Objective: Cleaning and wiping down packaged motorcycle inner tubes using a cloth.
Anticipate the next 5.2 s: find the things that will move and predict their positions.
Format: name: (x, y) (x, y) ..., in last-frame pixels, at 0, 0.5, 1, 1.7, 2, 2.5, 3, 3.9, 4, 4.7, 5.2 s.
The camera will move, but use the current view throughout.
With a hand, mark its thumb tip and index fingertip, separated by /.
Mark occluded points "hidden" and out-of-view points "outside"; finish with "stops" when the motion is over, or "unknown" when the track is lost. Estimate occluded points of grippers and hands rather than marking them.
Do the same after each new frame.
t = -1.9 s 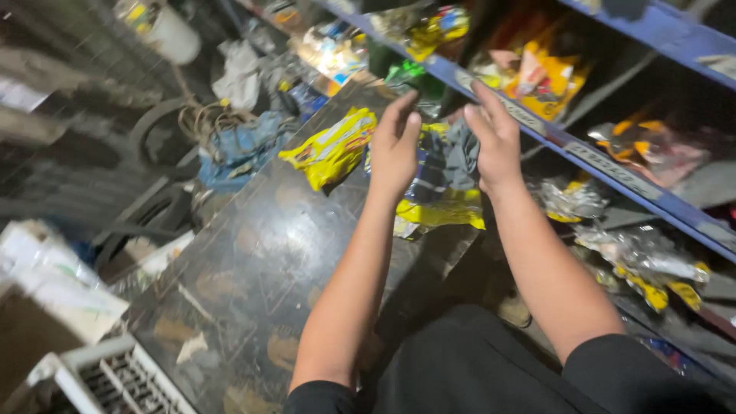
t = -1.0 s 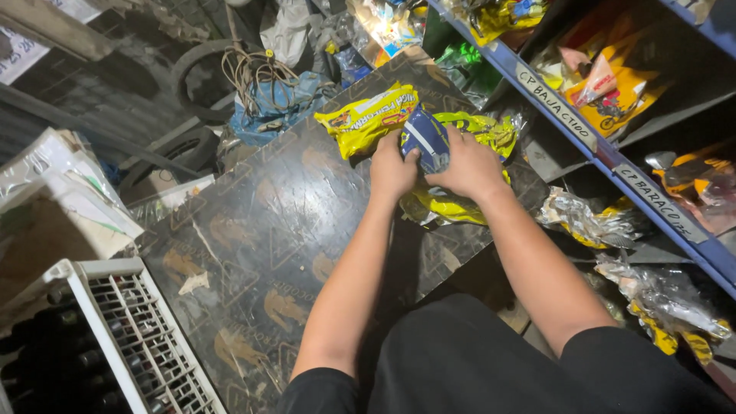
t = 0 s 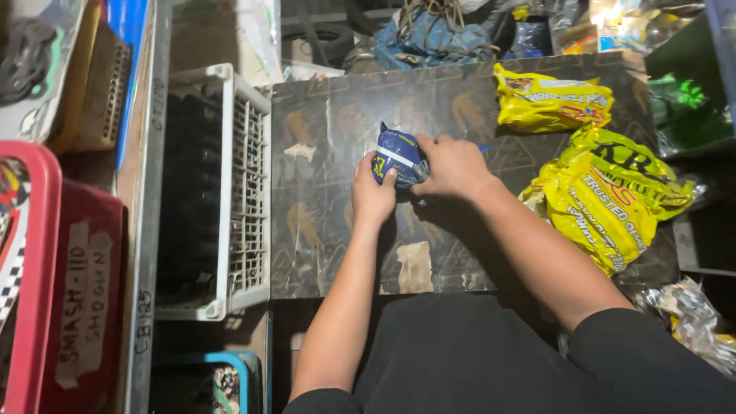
blue packaged inner tube: (400, 158) (406, 163) (402, 167) (416, 168) (416, 179) (417, 155) (415, 162) (416, 155) (420, 149) (412, 159) (414, 164)
grey cloth: (421, 173) (421, 177) (430, 162) (453, 122) (417, 135) (409, 162) (440, 122) (419, 162) (410, 166) (414, 162) (429, 139)
left hand: (393, 171)/(374, 153) (389, 178)/(402, 150) (405, 200)/(392, 151) (388, 137)/(389, 168) (410, 167)/(383, 179) (398, 169)/(373, 152) (395, 166)/(376, 152) (401, 165)/(389, 144) (400, 166)/(390, 146) (399, 171)/(388, 148) (402, 166)/(391, 152)
right hand: (410, 193)/(424, 140) (421, 207)/(420, 138) (428, 194)/(423, 146) (430, 119)/(450, 116) (426, 154)/(433, 127) (410, 180)/(415, 169) (450, 134)/(453, 93) (415, 167)/(413, 153) (415, 176)/(409, 163) (428, 169)/(421, 164) (435, 153)/(434, 142)

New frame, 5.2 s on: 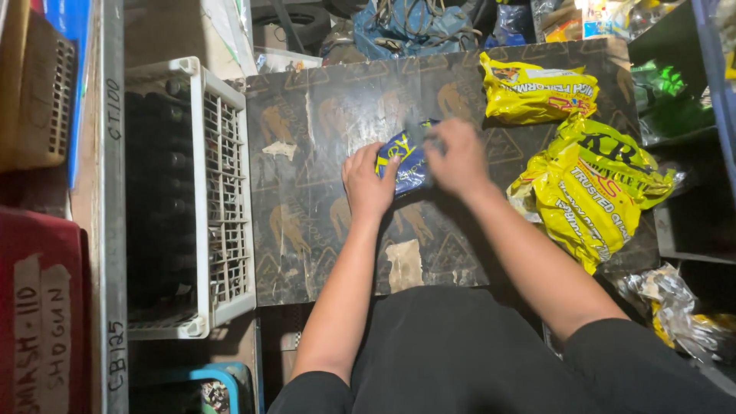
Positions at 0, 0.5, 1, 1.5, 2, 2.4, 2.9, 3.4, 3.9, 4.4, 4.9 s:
blue packaged inner tube: (408, 159) (421, 147) (406, 162) (404, 159) (408, 164) (404, 169) (405, 165) (405, 166) (403, 169) (401, 167) (395, 169)
grey cloth: (423, 133) (395, 167) (425, 130) (399, 158) (433, 134) (411, 149) (428, 139) (430, 151) (395, 134) (398, 135) (383, 136)
left hand: (395, 161)/(384, 146) (380, 169)/(382, 139) (385, 160)/(383, 142) (376, 159)/(382, 143) (371, 156)/(379, 143) (381, 156)/(382, 143) (385, 157)/(383, 144) (382, 160)/(383, 145) (387, 155)/(382, 144) (402, 173)/(369, 143) (404, 174)/(371, 153)
right hand: (429, 147)/(429, 136) (396, 192)/(390, 174) (427, 143)/(429, 131) (419, 172)/(413, 166) (437, 145)/(436, 135) (420, 163)/(417, 154) (430, 149)/(429, 138) (429, 150)/(424, 151) (401, 158)/(393, 147) (417, 145)/(408, 128) (403, 150)/(388, 144)

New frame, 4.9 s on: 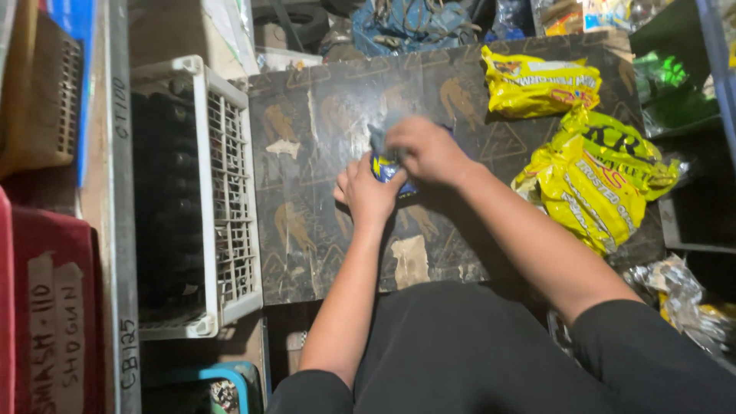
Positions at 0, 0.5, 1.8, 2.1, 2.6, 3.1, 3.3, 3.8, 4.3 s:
blue packaged inner tube: (398, 170) (409, 167) (413, 165) (406, 144) (403, 149) (403, 148) (400, 152) (408, 144) (425, 166)
grey cloth: (385, 138) (412, 127) (439, 136) (431, 117) (426, 120) (415, 106) (398, 126) (426, 104) (435, 136)
left hand: (407, 175)/(374, 155) (406, 175)/(370, 150) (408, 176)/(386, 148) (410, 171)/(392, 158) (413, 169)/(382, 137) (413, 173)/(384, 133) (411, 171)/(383, 130) (414, 175)/(384, 135) (436, 199)/(432, 152)
right hand: (406, 152)/(390, 146) (433, 143)/(420, 141) (439, 139)/(433, 129) (437, 130)/(434, 112) (422, 136)/(419, 127) (430, 130)/(414, 116) (422, 146)/(404, 137) (433, 118)/(429, 109) (433, 141)/(435, 131)

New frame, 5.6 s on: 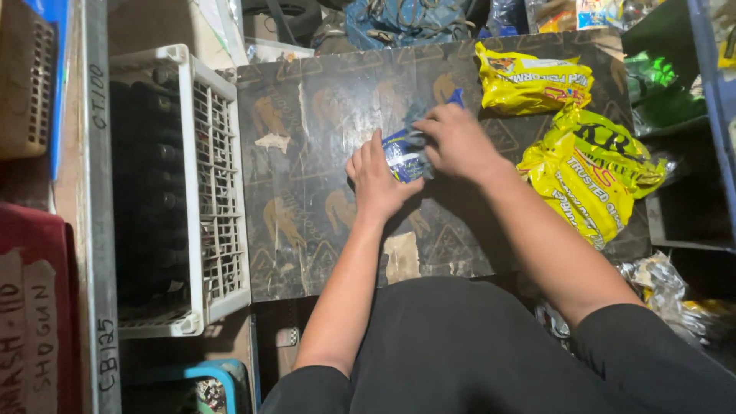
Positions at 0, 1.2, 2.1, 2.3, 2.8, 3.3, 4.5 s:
blue packaged inner tube: (411, 153) (416, 146) (407, 151) (430, 121) (409, 149) (431, 122) (431, 120)
grey cloth: (417, 124) (435, 106) (408, 122) (394, 145) (424, 114) (403, 131) (397, 138)
right hand: (429, 148)/(418, 129) (442, 138)/(430, 117) (416, 144)/(407, 117) (412, 162)/(393, 150) (432, 147)/(423, 125) (402, 178)/(404, 142) (400, 166)/(401, 146)

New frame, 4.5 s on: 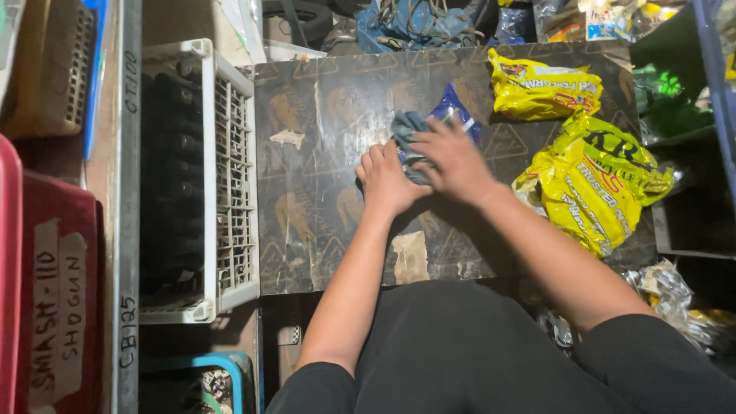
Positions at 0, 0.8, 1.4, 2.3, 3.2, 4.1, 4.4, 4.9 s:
blue packaged inner tube: (444, 124) (434, 138) (443, 128) (438, 133) (432, 143) (425, 161) (424, 154) (439, 139)
grey cloth: (409, 140) (420, 116) (404, 156) (418, 116) (461, 100) (441, 122) (447, 116) (423, 117)
left hand: (434, 190)/(395, 145) (433, 191)/(396, 146) (427, 184)/(393, 156) (430, 190)/(389, 139) (440, 188)/(394, 149) (424, 169)/(403, 156) (424, 169)/(408, 133) (414, 174)/(401, 136)
right hand: (412, 168)/(413, 149) (427, 145)/(412, 130) (415, 152)/(394, 144) (428, 146)/(409, 134) (477, 117)/(466, 95) (461, 128)/(445, 111) (463, 127)/(450, 110) (428, 148)/(422, 137)

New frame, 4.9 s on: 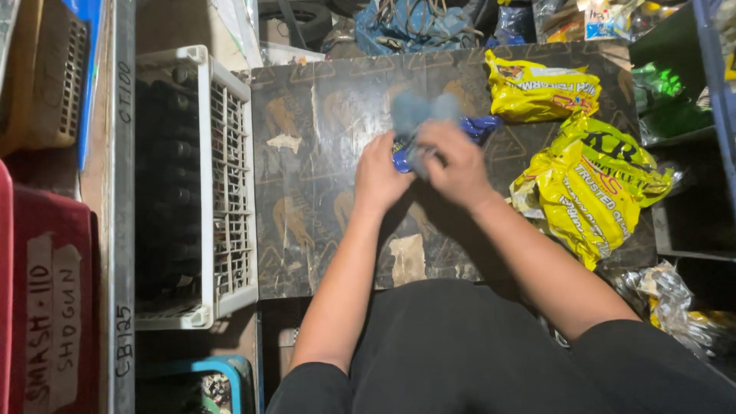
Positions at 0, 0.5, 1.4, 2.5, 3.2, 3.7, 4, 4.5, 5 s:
blue packaged inner tube: (435, 140) (448, 127) (412, 147) (419, 141) (425, 139) (442, 123) (425, 139) (438, 128) (416, 148)
grey cloth: (417, 118) (403, 130) (437, 103) (446, 92) (453, 85) (403, 132) (428, 112) (395, 141) (441, 121)
left hand: (410, 175)/(397, 137) (405, 173)/(384, 134) (413, 173)/(385, 135) (414, 170)/(400, 138) (417, 174)/(404, 138) (412, 171)/(401, 145) (414, 174)/(401, 143) (408, 177)/(399, 155) (410, 186)/(410, 156)
right hand: (423, 149)/(417, 139) (415, 166)/(398, 154) (441, 126)/(430, 118) (452, 124)/(431, 113) (461, 105)/(447, 102) (420, 175)/(400, 154) (442, 136)/(426, 135) (419, 190)/(399, 162) (453, 132)/(444, 123)

